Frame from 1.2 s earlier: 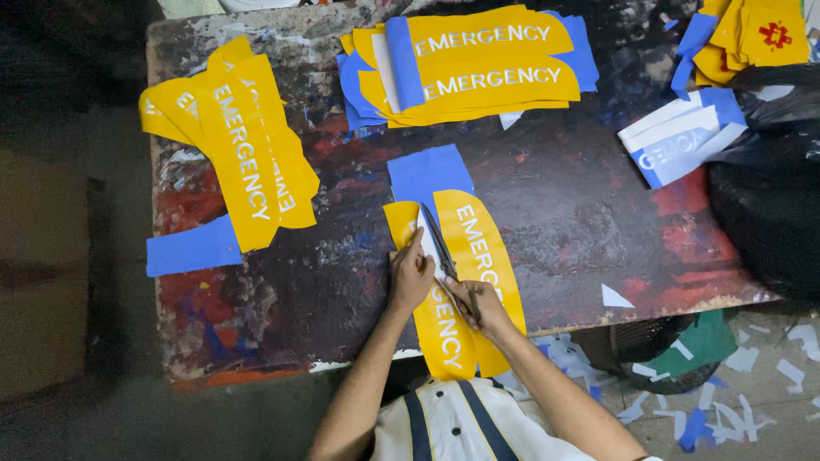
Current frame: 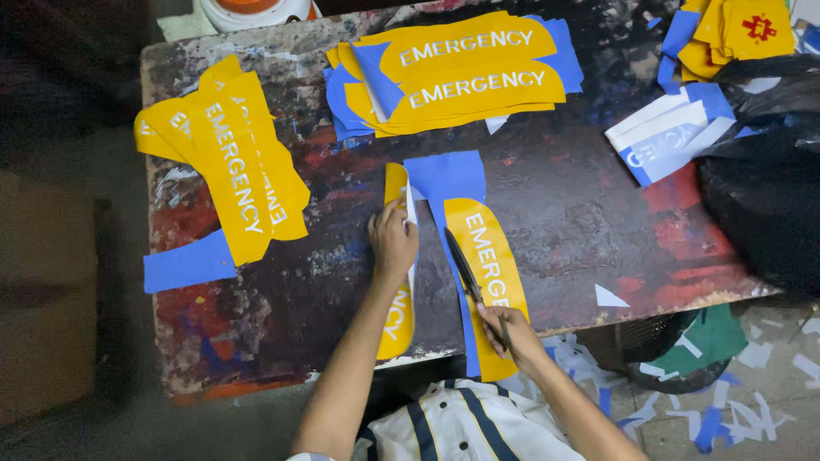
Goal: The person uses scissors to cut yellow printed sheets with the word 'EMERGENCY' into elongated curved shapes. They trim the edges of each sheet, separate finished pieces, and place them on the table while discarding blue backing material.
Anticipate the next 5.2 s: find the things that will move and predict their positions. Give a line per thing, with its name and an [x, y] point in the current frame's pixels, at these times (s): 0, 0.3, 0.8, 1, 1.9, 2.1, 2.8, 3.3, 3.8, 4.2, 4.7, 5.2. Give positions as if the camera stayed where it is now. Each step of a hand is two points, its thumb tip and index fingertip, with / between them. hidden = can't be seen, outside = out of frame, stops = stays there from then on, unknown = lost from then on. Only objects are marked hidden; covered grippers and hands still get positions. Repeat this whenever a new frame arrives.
large dark metal scissors: [478, 295] [511, 299] [501, 287] [501, 287] [499, 313] [475, 316] [451, 287] [450, 286] [473, 278] [538, 198] [530, 264] [512, 263]
curved yellow EMERGENCY label: [398, 265] [366, 270] [353, 290] [354, 288] [340, 302] [338, 303] [336, 304] [336, 304] [337, 303] [359, 281] [385, 254] [398, 250]
yellow EMERGENCY label with blue backing: [484, 275] [484, 275] [484, 275] [484, 275] [484, 275] [484, 275] [484, 275] [484, 275] [504, 287] [569, 232] [582, 229] [582, 229]
left hand: [410, 223]/[408, 215] [425, 248]/[429, 234] [445, 242]/[415, 232] [442, 236]/[420, 219] [397, 256]/[397, 233] [401, 255]/[388, 223] [400, 256]/[374, 220] [399, 257]/[374, 221] [399, 256]/[371, 221] [428, 217]/[401, 187] [406, 293]/[409, 248] [421, 230]/[376, 229]
right hand: [481, 305]/[488, 330] [515, 319]/[517, 340] [498, 314]/[507, 326] [495, 313]/[510, 326] [508, 334]/[522, 354] [487, 335]/[500, 357] [452, 291]/[473, 312] [450, 291]/[470, 311] [469, 281]/[485, 303] [531, 208]/[545, 230] [527, 286]/[541, 307] [513, 284]/[528, 305]

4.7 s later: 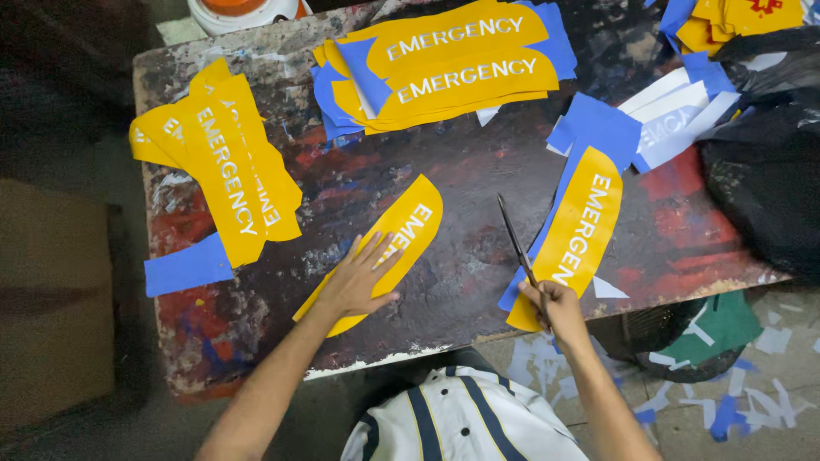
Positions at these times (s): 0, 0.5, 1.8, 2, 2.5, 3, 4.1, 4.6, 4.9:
large dark metal scissors: [525, 262] [507, 262] [538, 281] [526, 296] [500, 312] [490, 308] [526, 302] [532, 282] [539, 291]
curved yellow EMERGENCY label: [377, 255] [392, 250] [397, 264] [396, 264] [396, 263] [391, 263] [406, 261] [310, 195] [240, 164]
left hand: [399, 294]/[400, 248] [414, 229]/[370, 229] [467, 248]/[474, 229] [465, 251]/[472, 229] [469, 250]/[470, 234] [465, 249]/[466, 237] [420, 247]/[408, 225] [290, 198]/[277, 189] [219, 187]/[196, 179]
right hand: [522, 285]/[537, 306] [507, 283]/[523, 304] [541, 308]/[551, 330] [530, 319]/[538, 343] [504, 330]/[508, 356] [487, 319]/[493, 348] [524, 320]/[521, 344] [529, 305]/[528, 328] [538, 312]/[534, 335]

